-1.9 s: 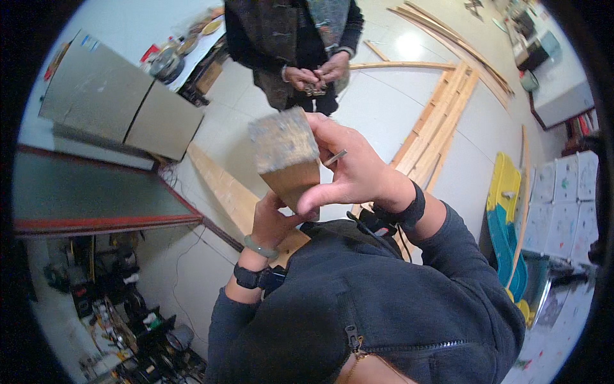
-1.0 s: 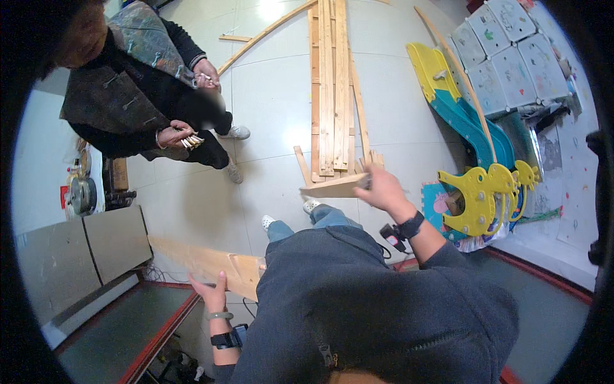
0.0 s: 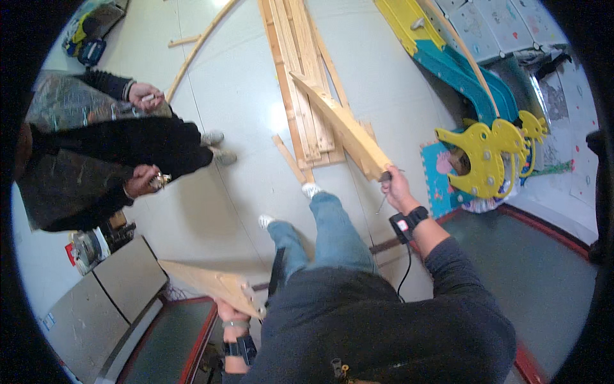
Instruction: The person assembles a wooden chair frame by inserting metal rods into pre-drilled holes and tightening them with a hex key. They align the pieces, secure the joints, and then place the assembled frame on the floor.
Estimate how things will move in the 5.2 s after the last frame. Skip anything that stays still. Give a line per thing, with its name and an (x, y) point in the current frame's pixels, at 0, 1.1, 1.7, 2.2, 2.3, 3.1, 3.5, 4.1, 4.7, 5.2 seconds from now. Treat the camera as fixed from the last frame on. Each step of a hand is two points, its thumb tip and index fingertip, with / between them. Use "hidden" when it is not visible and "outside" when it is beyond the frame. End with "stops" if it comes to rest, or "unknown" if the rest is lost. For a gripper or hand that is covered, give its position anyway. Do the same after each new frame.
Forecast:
square wooden post: (343, 127) (306, 103) stops
wide wooden plank: (213, 284) (230, 248) (237, 255) (248, 236) (253, 234) (248, 242) (243, 253) (232, 253) (285, 253) (348, 135)
thin metal hex key: (382, 204) hidden hidden hidden (312, 201) (375, 201) hidden hidden hidden (460, 311)
small wooden dowel: hidden hidden hidden (298, 216) (300, 205) (351, 152) (326, 182) (277, 239) hidden hidden
left hand: (215, 290)/(229, 280) (259, 301)/(279, 308) (251, 293)/(264, 286) (249, 250)/(260, 237) (254, 251)/(266, 238) (255, 248)/(270, 238) (256, 257)/(273, 252) (212, 276)/(218, 262) (229, 228)/(250, 213) (330, 104)/(334, 113)
right hand: (386, 166)/(384, 167) (316, 151)/(319, 158) (326, 174)/(325, 179) (311, 202)/(300, 201) (304, 210)/(295, 206) (358, 155)/(361, 161) (295, 206)/(301, 208) (278, 270)/(294, 252) (435, 376)/(449, 350) (443, 311)/(439, 304)

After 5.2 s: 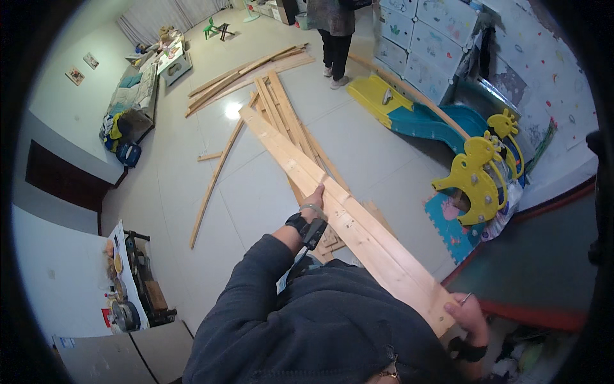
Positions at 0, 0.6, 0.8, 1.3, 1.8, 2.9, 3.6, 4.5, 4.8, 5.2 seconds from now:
square wooden post: (307, 191) (307, 191) (307, 191) (307, 191) (307, 191) (307, 191) (307, 191) (307, 191) (328, 170) (326, 169)
wide wooden plank: (336, 204) (295, 136) (286, 128) (277, 129) (280, 131) (303, 163) stops
left hand: (318, 185)/(325, 192) (298, 142)/(294, 156) (284, 132)/(282, 145) (272, 129)/(277, 137) (275, 175)/(276, 182) (244, 226)/(250, 206) (246, 225)/(251, 207) (248, 226)/(254, 209) stops
right hand: (444, 305)/(441, 303) (342, 241)/(344, 247) (315, 207)/(318, 213) (300, 187)/(303, 190) (313, 204)/(312, 210) (324, 230)/(323, 231) (335, 239)/(340, 236) (340, 220)/(344, 216) stops

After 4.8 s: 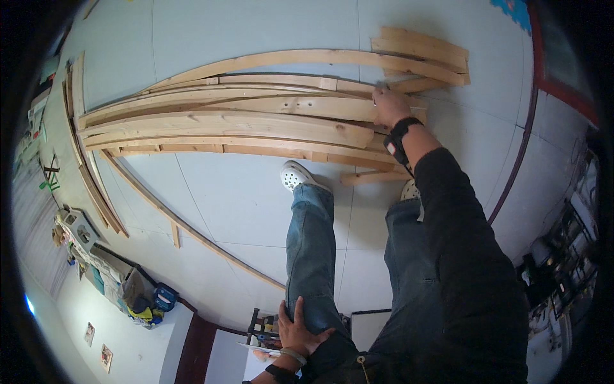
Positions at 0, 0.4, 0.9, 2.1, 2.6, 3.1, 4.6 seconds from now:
square wooden post: (283, 106) (281, 110) (279, 108) (291, 72) (299, 70) (299, 70) hidden
left hand: (332, 332)/(298, 298) (335, 330)/(302, 297) (335, 328)/(302, 295) (334, 328)/(299, 296) (334, 323)/(301, 288) (309, 296)/(291, 274) (368, 363)/(368, 359)
right hand: (380, 112)/(378, 100) (382, 119)/(382, 106) (407, 118)/(406, 101) (378, 92)/(376, 76) (383, 151)/(387, 145) (478, 272)/(454, 265) (250, 326)/(254, 319)

